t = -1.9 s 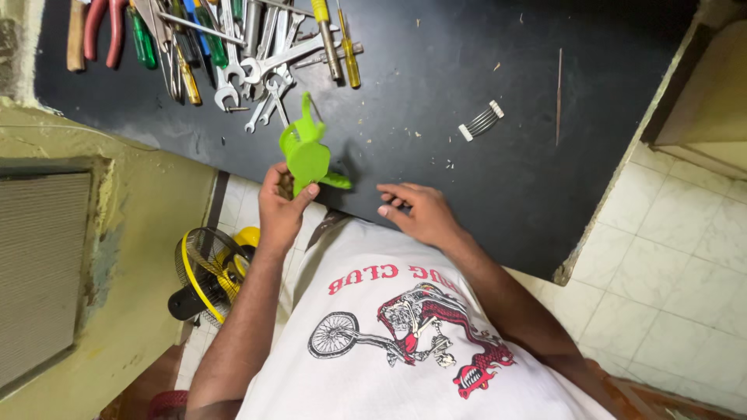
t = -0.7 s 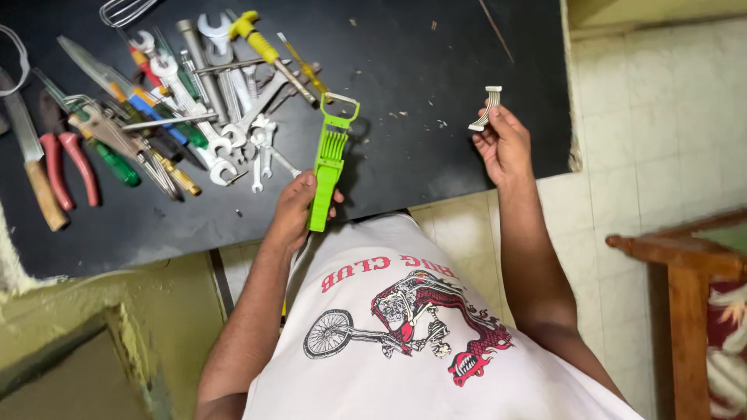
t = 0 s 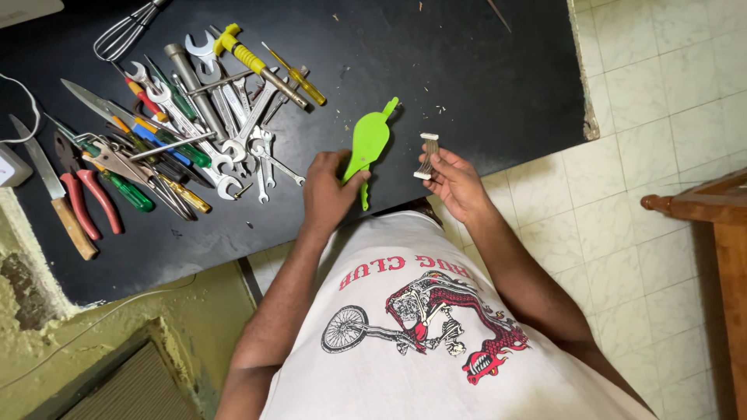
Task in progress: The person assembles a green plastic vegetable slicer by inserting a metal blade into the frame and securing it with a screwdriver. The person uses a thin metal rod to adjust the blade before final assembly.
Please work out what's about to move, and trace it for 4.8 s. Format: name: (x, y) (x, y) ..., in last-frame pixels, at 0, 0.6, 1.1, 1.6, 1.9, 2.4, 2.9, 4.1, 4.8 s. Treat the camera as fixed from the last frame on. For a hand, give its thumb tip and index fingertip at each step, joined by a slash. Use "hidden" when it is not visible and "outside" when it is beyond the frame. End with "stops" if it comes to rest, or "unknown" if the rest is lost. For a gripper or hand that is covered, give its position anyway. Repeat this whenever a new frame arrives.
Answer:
green plastic vegetable slicer: (369, 141) (385, 140) (401, 145) (371, 141) (369, 143) (377, 147) (378, 149) (386, 159) (388, 153)
curved metal blade insert with white ends: (427, 155) (416, 156) (435, 147) (406, 146) (395, 145) (412, 152) (410, 149) (402, 149) (423, 141)
left hand: (363, 175)/(347, 158) (379, 178)/(367, 154) (397, 195)/(368, 152) (387, 170)/(359, 140) (381, 172)/(362, 148) (383, 174)/(351, 134) (382, 179)/(361, 138) (399, 181)/(390, 151) (390, 161)/(389, 136)
right hand: (435, 156)/(426, 149) (425, 152)/(417, 145) (451, 147)/(431, 130) (418, 145)/(406, 136) (400, 142)/(391, 137) (417, 145)/(405, 135) (417, 141)/(406, 136) (407, 150)/(405, 136) (436, 136)/(428, 126)

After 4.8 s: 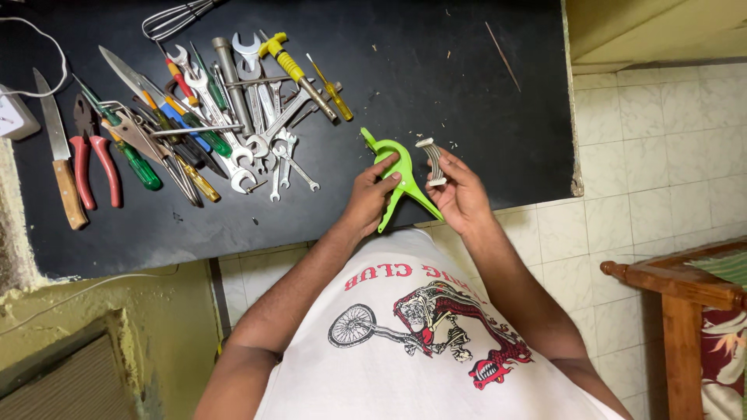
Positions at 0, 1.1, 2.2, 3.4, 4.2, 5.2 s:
curved metal blade insert with white ends: (433, 162) (438, 177) (433, 167) (424, 168) (336, 162) (371, 179)
left hand: (399, 177)/(400, 156) (404, 194)/(389, 172) (408, 190)/(388, 171) (381, 187)/(366, 165) (324, 167)/(318, 151) (355, 185)/(361, 165)
right hand: (445, 159)/(438, 150) (449, 176)/(442, 164) (443, 168)/(435, 157) (424, 183)/(449, 138) (392, 210)/(416, 158) (415, 193)/(413, 159)

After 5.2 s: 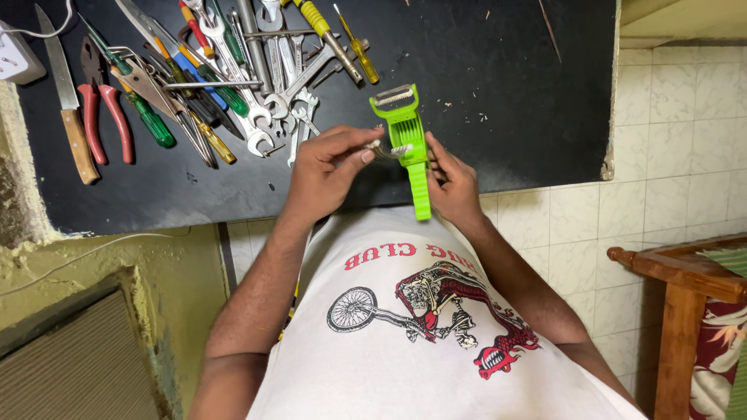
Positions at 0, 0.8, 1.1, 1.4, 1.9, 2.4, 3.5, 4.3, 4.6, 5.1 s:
green plastic vegetable slicer: (407, 142) (402, 149) (403, 152) (402, 154) (403, 143) (401, 124) (415, 115) stops
curved metal blade insert with white ends: (388, 150) (390, 159) (390, 162) (387, 164) (391, 160) (363, 144) (385, 156) (395, 165) (402, 166) (494, 51)
left hand: (369, 156)/(378, 134) (372, 153)/(385, 133) (371, 157)/(380, 136) (363, 158)/(381, 140) (368, 154)/(369, 140) (335, 134)/(338, 128) (357, 154)/(357, 145) (368, 159)/(377, 154) (378, 159)/(383, 147) (360, 157)/(362, 148)
right hand: (427, 170)/(430, 133) (433, 171)/(426, 140) (434, 170)/(428, 141) (433, 169)/(426, 141) (436, 166)/(431, 136) (425, 153)/(426, 128) (398, 185)/(414, 139) (414, 177)/(419, 144) (429, 161)/(422, 146) (491, 72)/(492, 59)

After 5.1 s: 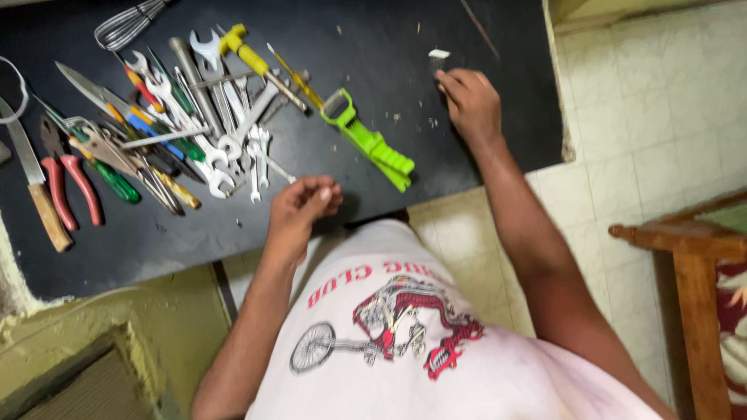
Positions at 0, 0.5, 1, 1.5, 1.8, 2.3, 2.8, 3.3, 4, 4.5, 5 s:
curved metal blade insert with white ends: (439, 66) (433, 97) (405, 170) (434, 178) (444, 185) (456, 188) (455, 193) (447, 191) (445, 187) (450, 186) (451, 189)
thin metal rod (needle file): (481, 28) (481, 28) (481, 28) (458, 34) (508, 46) (551, 156) (554, 178) (545, 188) (541, 200) (542, 196) (540, 190)
left hand: (327, 191)/(330, 182) (348, 183)/(354, 170) (394, 168)/(397, 132) (424, 177)/(420, 136) (433, 188)/(427, 140) (446, 187)/(444, 145) (444, 193)/(442, 151) (437, 193)/(430, 150) (442, 190)/(426, 148) (446, 189)/(431, 146) (447, 192)/(434, 151)
right hand: (442, 86)/(438, 75) (445, 118)/(441, 117) (479, 121)/(474, 112) (464, 38)/(465, 37) (516, 53)/(501, 33) (530, 159)/(533, 147) (527, 180)/(534, 170) (512, 182)/(526, 186) (509, 181)/(524, 192) (505, 181)/(521, 187) (508, 179)/(524, 184)

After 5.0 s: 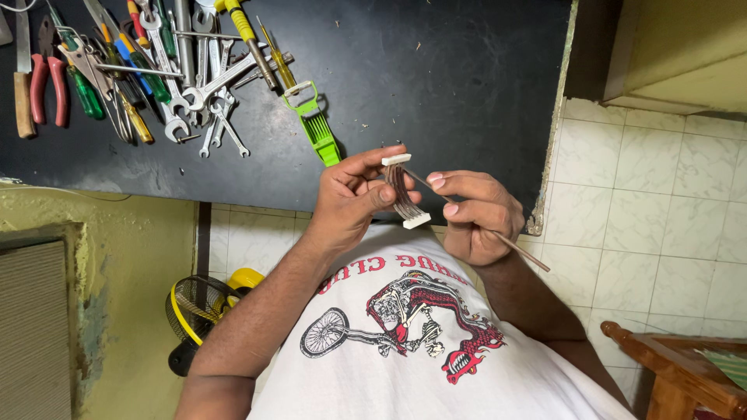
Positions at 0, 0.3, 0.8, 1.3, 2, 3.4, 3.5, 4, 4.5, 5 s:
thin metal rod (needle file): (476, 218) (472, 224) (477, 215) (476, 220) (484, 214) (450, 179) (450, 179) (449, 171) (443, 163) (471, 141)
left hand: (391, 191)/(400, 151) (389, 191)/(398, 151) (388, 190)/(399, 151) (388, 190)/(397, 150) (388, 190)/(399, 150) (401, 195)/(397, 150) (402, 195)/(397, 150) (406, 197)/(401, 153) (407, 193)/(402, 149) (391, 182)/(389, 142)
right hand: (448, 195)/(459, 205) (446, 202)/(455, 211) (446, 197)/(457, 203) (447, 198)/(457, 210) (453, 200)/(464, 202) (414, 172)/(413, 162) (411, 173)/(413, 162) (413, 172)/(413, 165) (415, 171)/(413, 170) (435, 150)/(431, 146)

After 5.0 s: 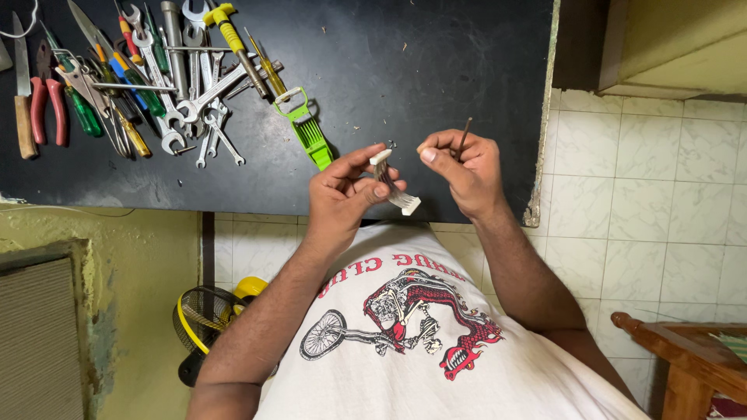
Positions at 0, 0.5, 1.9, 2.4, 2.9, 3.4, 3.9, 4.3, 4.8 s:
curved metal blade insert with white ends: (390, 186) (375, 181) (355, 168) (351, 167) (368, 202) (376, 198) (402, 170) (385, 169) (376, 171)
thin metal rod (needle file): (461, 142) (459, 114) (471, 138) (509, 135) (518, 152) (478, 173) (453, 186) (469, 175) (517, 156)
left hand: (385, 187)/(381, 148) (368, 181)/(365, 150) (382, 170)/(376, 153) (379, 159)/(374, 156) (383, 167)/(387, 149) (378, 166)/(385, 148) (384, 176)/(375, 122) (366, 159)/(369, 127) (358, 159)/(370, 129)
right hand: (428, 153)/(423, 150) (429, 126)/(434, 108) (465, 131)/(451, 136) (507, 125)/(491, 126) (523, 140)/(503, 140) (452, 180)/(431, 180) (420, 185)/(425, 171) (461, 180)/(440, 163) (535, 152)/(490, 145)

